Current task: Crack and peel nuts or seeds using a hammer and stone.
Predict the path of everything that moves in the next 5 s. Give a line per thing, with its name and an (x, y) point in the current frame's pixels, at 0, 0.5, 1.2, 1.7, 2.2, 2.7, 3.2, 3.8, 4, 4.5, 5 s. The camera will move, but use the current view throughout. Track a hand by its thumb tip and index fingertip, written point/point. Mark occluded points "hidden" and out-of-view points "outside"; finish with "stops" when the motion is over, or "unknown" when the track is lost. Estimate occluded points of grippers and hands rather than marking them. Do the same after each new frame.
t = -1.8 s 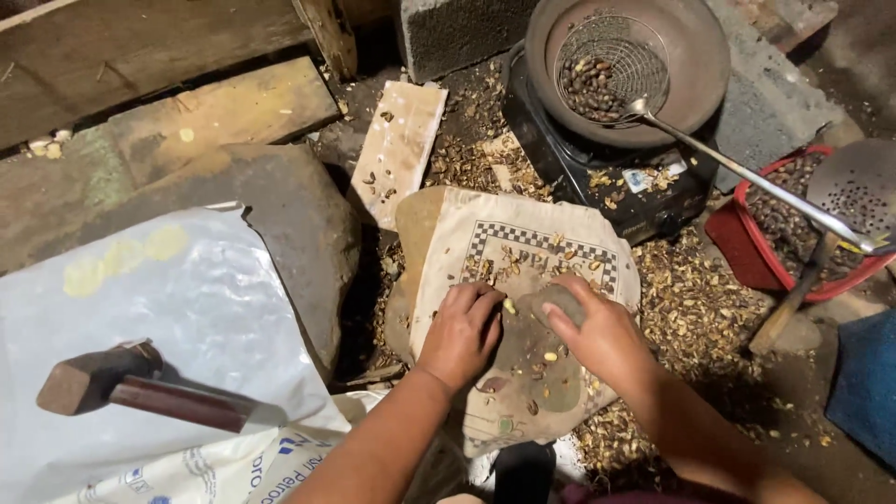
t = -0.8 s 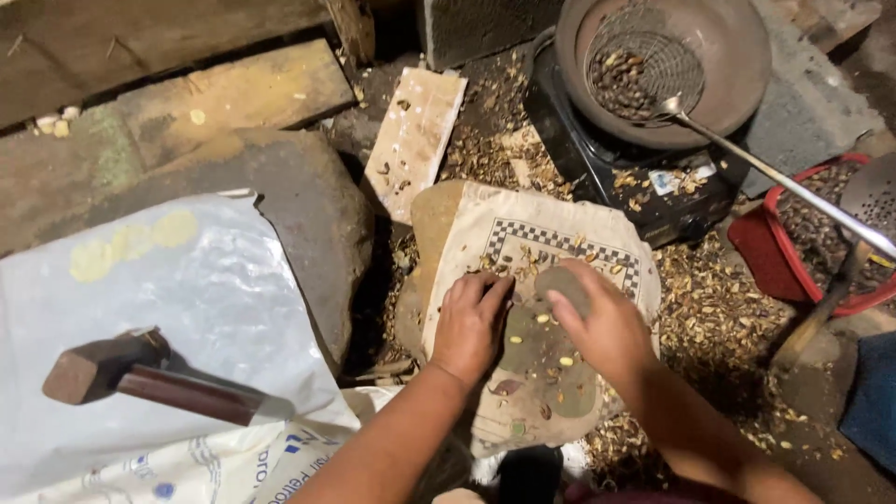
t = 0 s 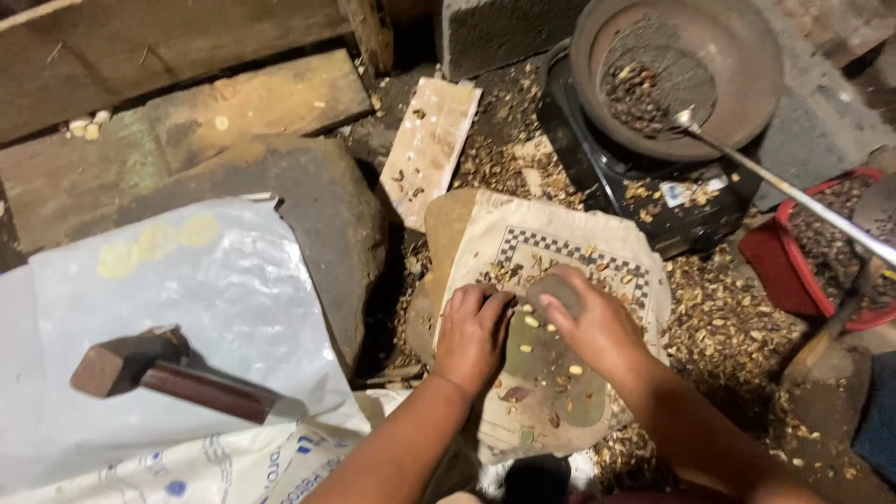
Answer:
rounded grey stone: (553, 295) (527, 301) (564, 304) (550, 290) (520, 301) (539, 294) (559, 288) (550, 298) (524, 293) (533, 293) (534, 291)
left hand: (512, 317)/(513, 300) (504, 318)/(502, 288) (526, 308)/(516, 300) (501, 307)/(499, 291) (496, 312)/(492, 286) (501, 305)/(495, 296) (512, 308)/(511, 279) (518, 303)/(507, 295) (497, 313)/(491, 287) (488, 306)/(486, 294) (491, 303)/(488, 290)
right hand: (545, 312)/(549, 278) (528, 319)/(530, 283) (559, 316)/(563, 283) (542, 300)/(546, 264) (517, 315)/(514, 279) (530, 309)/(532, 274) (556, 302)/(560, 267) (543, 302)/(541, 271) (522, 307)/(519, 270) (523, 306)/(531, 270) (528, 302)/(538, 272)

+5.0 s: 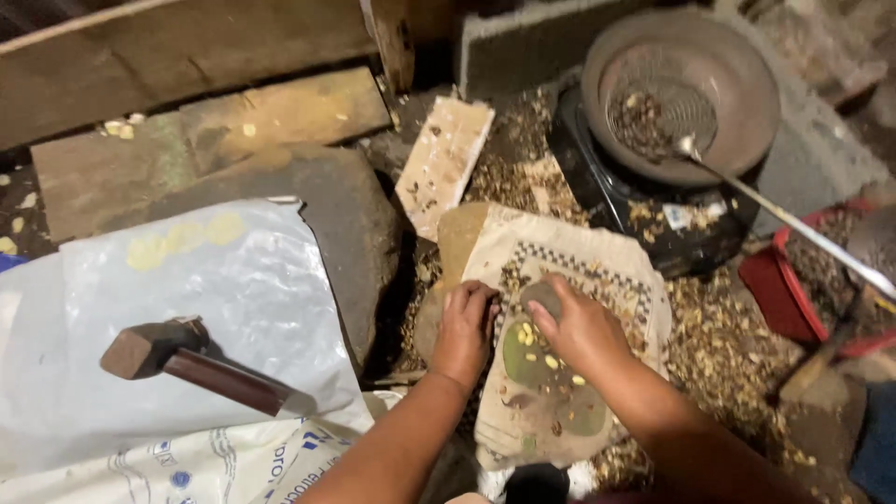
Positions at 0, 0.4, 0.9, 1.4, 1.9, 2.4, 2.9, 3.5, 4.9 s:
rounded grey stone: (540, 300) (547, 304) (531, 295) (510, 294) (510, 303) (581, 284) stops
handful of pale peeled kernels: hidden hidden hidden hidden hidden (544, 342) (544, 342) (544, 342) (499, 376)
left hand: (500, 308)/(497, 295) (516, 310)/(510, 301) (484, 312)/(496, 285) (507, 332)/(479, 284) (525, 345)/(485, 288) (492, 323)/(483, 286) (511, 331)/(520, 323) (510, 356)/(512, 346) (490, 348)/(501, 357)
right hand: (535, 308)/(546, 281) (541, 317)/(539, 285) (522, 303)/(524, 272) (504, 305)/(503, 271) (507, 314)/(504, 279) (588, 360)/(582, 357) (558, 336)/(547, 332) (595, 375)/(585, 371) (537, 326)/(528, 315)

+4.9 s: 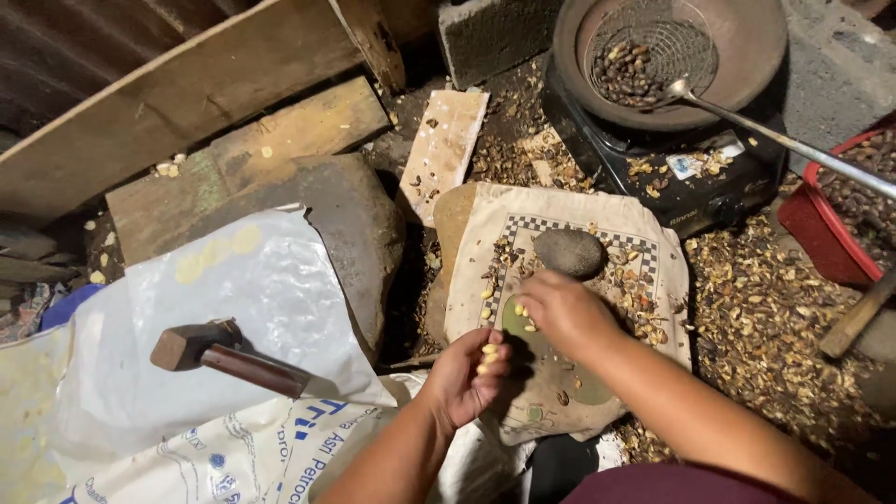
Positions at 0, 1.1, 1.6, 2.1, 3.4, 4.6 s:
hammer with dark red handle: (227, 357) (227, 357) (227, 357) (227, 357) (190, 225) (237, 285)
handful of pale peeled kernels: (489, 356) (480, 300) (443, 301) (447, 335) hidden hidden
left hand: (483, 330)/(493, 337) (491, 304)/(485, 295) (436, 282)/(442, 286) (447, 315)/(456, 312) (210, 286)/(204, 288) (184, 307)/(181, 312)
right hand: (525, 303)/(518, 293) (548, 325)/(544, 319) (524, 333)/(519, 324) (486, 338)/(484, 334) (183, 256)/(203, 266) (226, 300)/(256, 276)

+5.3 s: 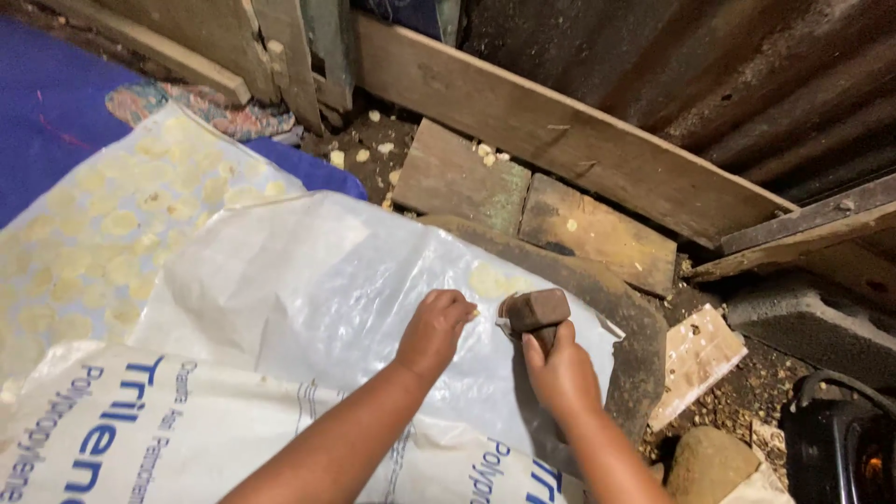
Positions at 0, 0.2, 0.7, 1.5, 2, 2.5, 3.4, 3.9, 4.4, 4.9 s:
hammer with dark red handle: (540, 330) (601, 298) (522, 314) (508, 330) (519, 323) (517, 308) (493, 278) (531, 273) (492, 289) (472, 300)
left hand: (470, 319)/(474, 312) (482, 320)/(483, 313) (446, 326)/(444, 313) (456, 322)/(453, 315) (444, 313)/(442, 303) (437, 306)/(431, 301) (411, 312)/(414, 305) (424, 309)/(433, 300) (406, 315)/(400, 296) (412, 304)/(413, 303)
right hand: (531, 340)/(553, 335) (576, 314)/(591, 312) (504, 321)/(533, 321) (494, 344)/(520, 340) (504, 331)/(532, 322) (498, 319)/(524, 317) (471, 296)/(504, 284) (495, 284)/(522, 289) (471, 311)/(501, 304) (458, 309)/(485, 308)

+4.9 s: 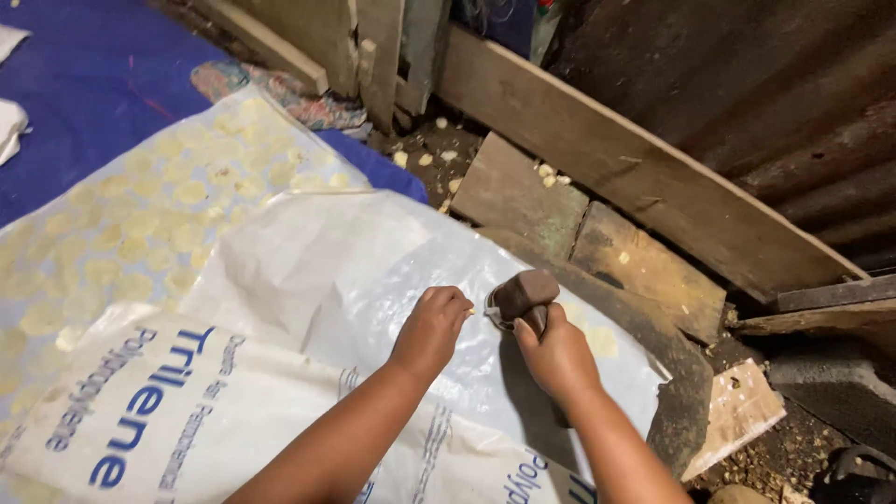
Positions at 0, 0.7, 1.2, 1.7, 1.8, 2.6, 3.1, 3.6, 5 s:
hammer with dark red handle: (532, 315) (546, 274) (524, 292) (540, 277) (576, 248) (507, 285) (493, 295) (502, 282) (528, 366)
left hand: (471, 309)/(471, 308) (476, 282)/(484, 275) (468, 292)/(470, 286) (472, 295)/(469, 289) (476, 292)/(472, 289) (443, 303)/(456, 289) (407, 282)/(417, 267) (443, 319)/(452, 309) (438, 333)/(446, 326)
right hand: (518, 322)/(542, 325) (531, 280)/(553, 289) (516, 293)/(541, 292) (525, 281)/(551, 287) (553, 255)/(574, 271) (495, 295)/(521, 294) (484, 301)/(512, 297) (493, 298)/(520, 296) (519, 380)/(542, 372)

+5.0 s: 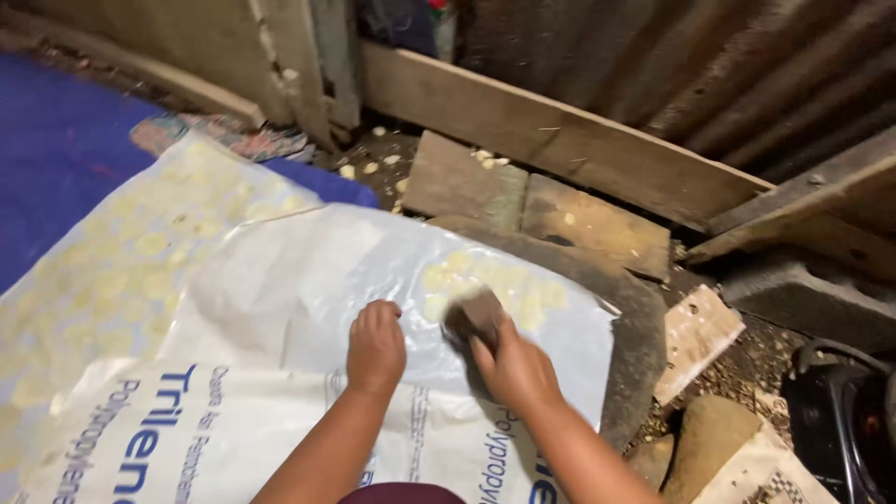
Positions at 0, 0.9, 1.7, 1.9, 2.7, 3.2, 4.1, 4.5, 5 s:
hammer with dark red handle: (482, 332) (612, 344) (629, 364) stops
white plastic sack sheet: (378, 333) hidden (561, 304) stops
right hand: (476, 347)/(499, 336) (598, 365)/(617, 351) outside outside outside outside outside outside outside

